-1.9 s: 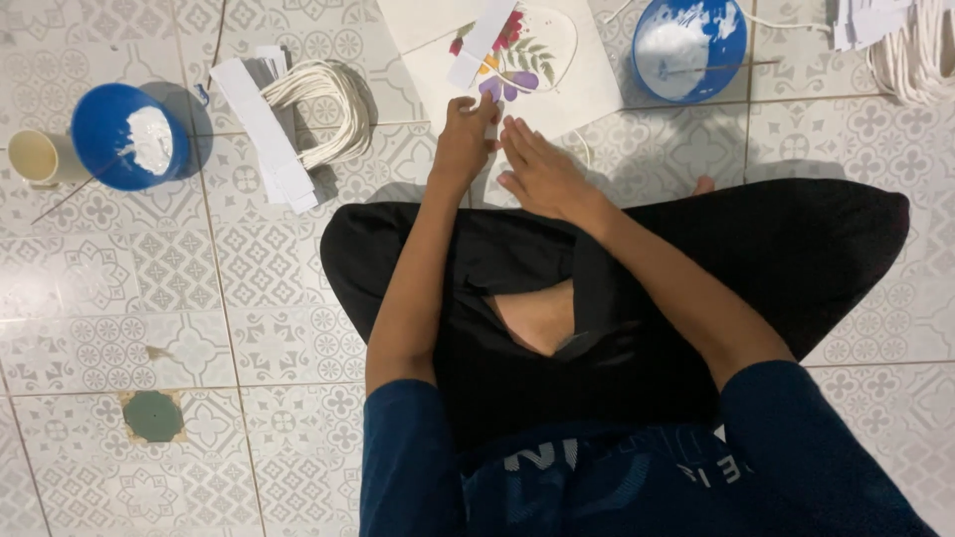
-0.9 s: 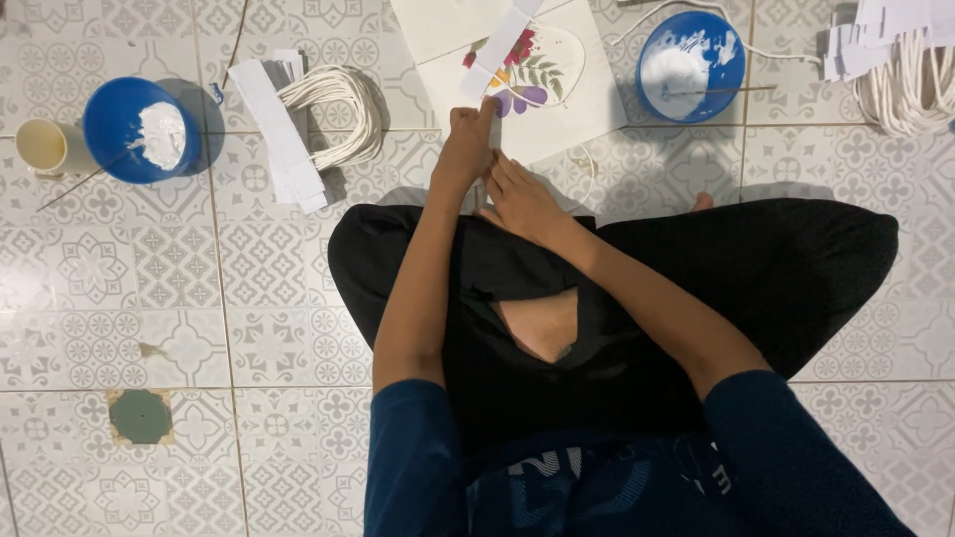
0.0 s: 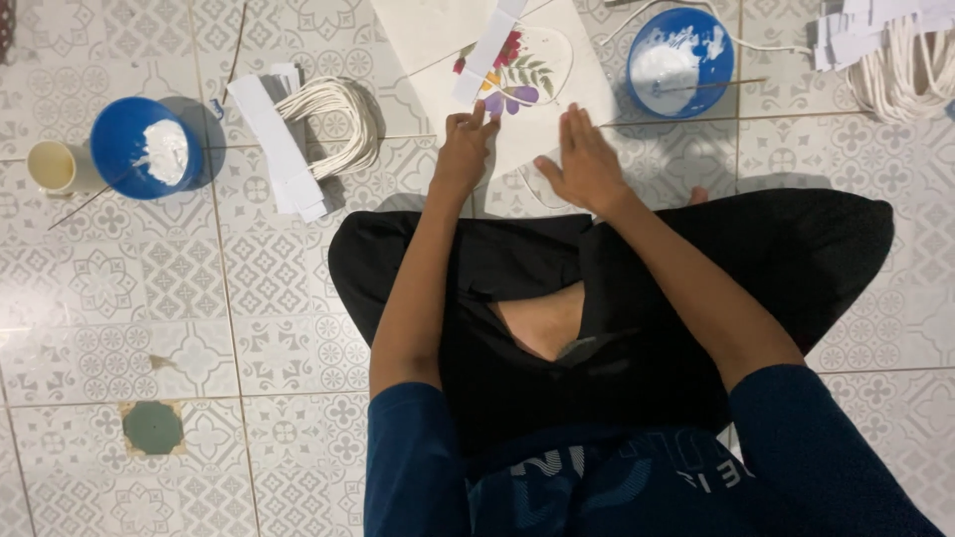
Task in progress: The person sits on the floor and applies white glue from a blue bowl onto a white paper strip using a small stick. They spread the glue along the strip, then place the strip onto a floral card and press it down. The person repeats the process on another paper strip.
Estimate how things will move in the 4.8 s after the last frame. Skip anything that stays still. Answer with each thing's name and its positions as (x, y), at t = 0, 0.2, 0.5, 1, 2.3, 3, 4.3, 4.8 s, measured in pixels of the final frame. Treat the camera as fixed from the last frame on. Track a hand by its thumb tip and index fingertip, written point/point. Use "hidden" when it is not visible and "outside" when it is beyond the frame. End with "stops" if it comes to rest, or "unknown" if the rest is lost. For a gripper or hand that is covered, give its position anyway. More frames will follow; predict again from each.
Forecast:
white paper strip with rope handle: (488, 51) (488, 51) (488, 51) (488, 51) (520, 19) (636, 136) (638, 111) (695, 119)
thin wooden glue stick: (719, 84) (719, 84) (719, 84) (719, 84) (719, 84) (733, 72) (734, 65) (670, 102)
left hand: (476, 153)/(496, 122) (505, 152)/(496, 122) (498, 147)/(495, 124) (507, 149)/(488, 126) (469, 95)/(462, 70) (512, 145)/(508, 143) (545, 134)/(544, 139) (611, 143)/(607, 134)
right hand: (540, 159)/(567, 113) (532, 158)/(567, 115) (480, 194)/(496, 157) (532, 167)/(559, 125) (747, 77)/(777, 72) (752, 60)/(763, 55) (783, 75)/(785, 73) (718, 100)/(719, 98)

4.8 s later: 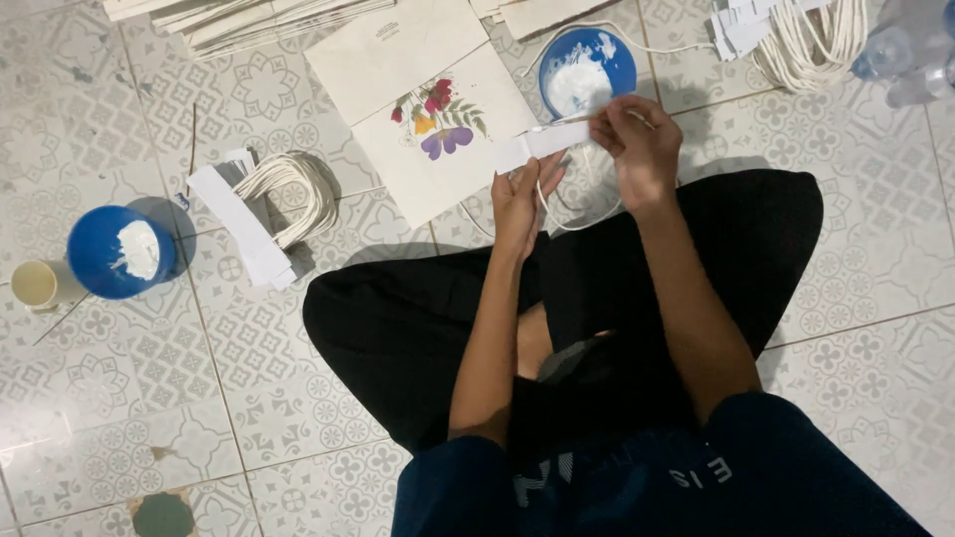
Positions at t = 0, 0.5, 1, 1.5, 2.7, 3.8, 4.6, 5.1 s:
thin wooden glue stick: (575, 118) (554, 135) (548, 138) (548, 137) (546, 136) (552, 135) (561, 131) (571, 129)
right hand: (615, 108)/(617, 105) (591, 125)/(595, 116) (580, 129)/(586, 118) (584, 127)/(588, 115) (580, 127)/(585, 117) (588, 124)/(595, 110) (596, 121)/(606, 108) (604, 119)/(613, 104)

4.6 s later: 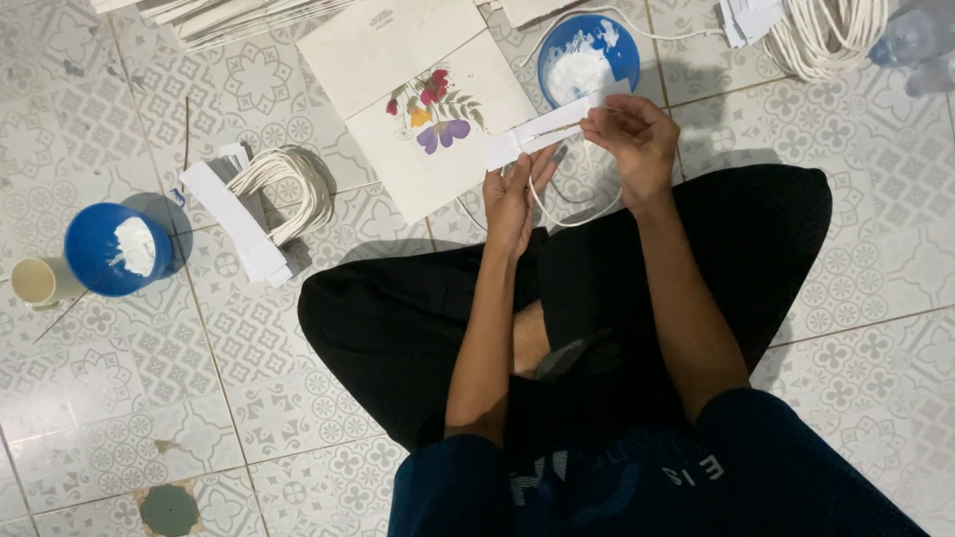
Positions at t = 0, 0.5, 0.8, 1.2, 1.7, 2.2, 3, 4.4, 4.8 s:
white paper strip with rope handle: (557, 125) (556, 126) (558, 126) (557, 127) (557, 126) (557, 127) (552, 130) (488, 131) (493, 134)
thin wooden glue stick: (560, 128) (570, 126) (573, 124) (577, 124) (584, 122) (588, 120) (592, 121) (628, 78) (626, 84)
left hand: (522, 159)/(528, 154) (524, 158)/(528, 154) (523, 157)/(527, 150) (522, 157)/(528, 152) (523, 158)/(526, 152) (522, 159)/(525, 150) (517, 165)/(518, 155) (464, 168)/(457, 178) (466, 171)/(461, 177)
right hand: (595, 118)/(606, 104) (604, 115)/(613, 100) (609, 114)/(618, 98) (613, 113)/(623, 95) (617, 114)/(630, 92) (624, 113)/(637, 89) (636, 116)/(651, 92) (639, 70)/(648, 51) (654, 77)/(669, 54)

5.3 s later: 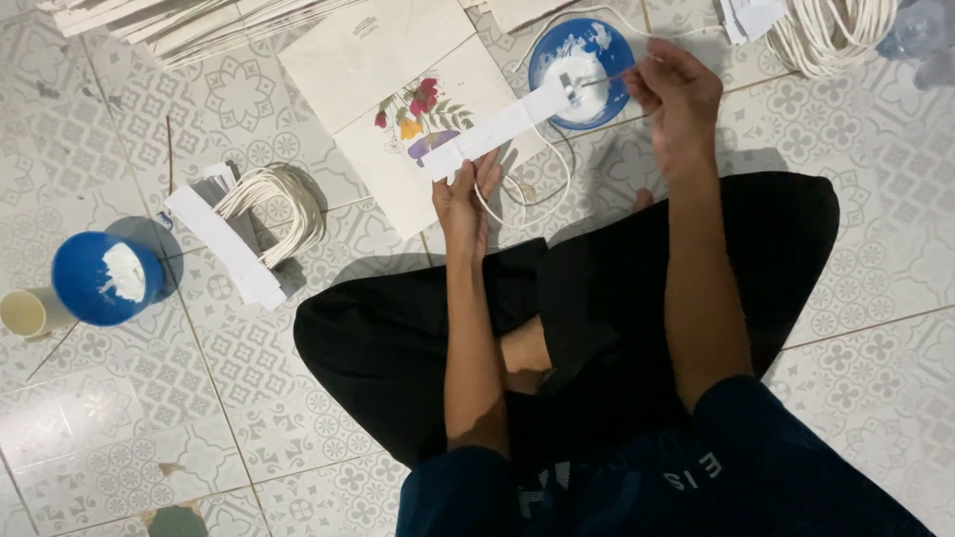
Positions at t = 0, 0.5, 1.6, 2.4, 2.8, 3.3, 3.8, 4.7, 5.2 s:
thin wooden glue stick: (603, 81) (555, 103) (567, 101) (552, 107) (561, 104) (567, 100) (574, 96) (589, 89) (530, 118)
right hand: (648, 64)/(651, 44) (590, 87)/(596, 65) (600, 88)/(612, 62) (587, 93)/(595, 67) (594, 90)/(607, 63) (599, 88)/(612, 61) (607, 85)/(623, 56) (625, 76)/(641, 47) (560, 111)/(577, 73)

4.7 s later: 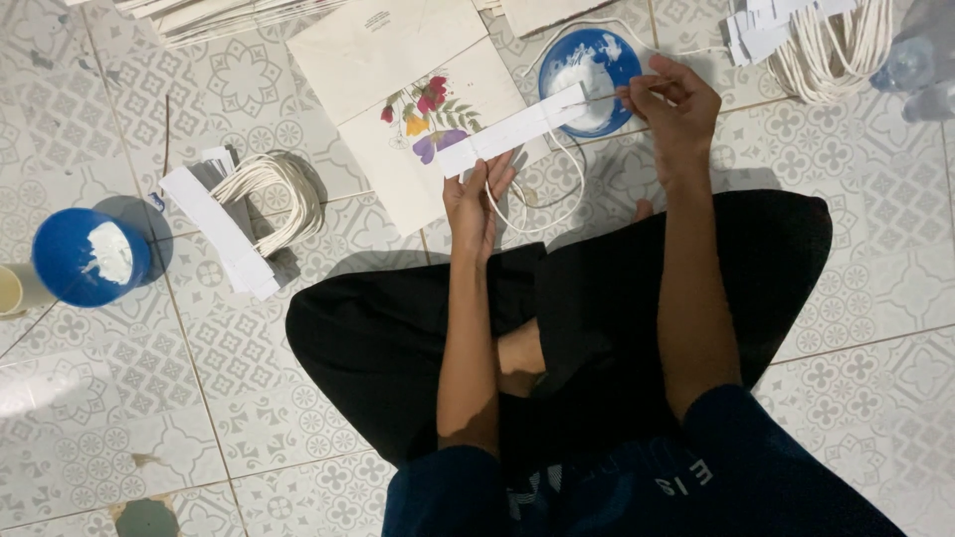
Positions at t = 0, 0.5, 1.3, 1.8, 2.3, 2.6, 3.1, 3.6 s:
white paper strip with rope handle: (512, 130) (514, 131) (513, 127) (515, 122) (515, 124) (518, 124) (517, 121) (495, 116)
thin wooden glue stick: (598, 98) (540, 123) (556, 104) (555, 121) (553, 119) (553, 122) (570, 103) (580, 90)
right hand: (635, 87)/(651, 61) (570, 117)/(588, 81) (587, 103)/(605, 62) (591, 116)/(599, 88) (589, 112)/(598, 87) (586, 114)/(593, 91) (604, 101)/(612, 80) (599, 116)/(600, 115)

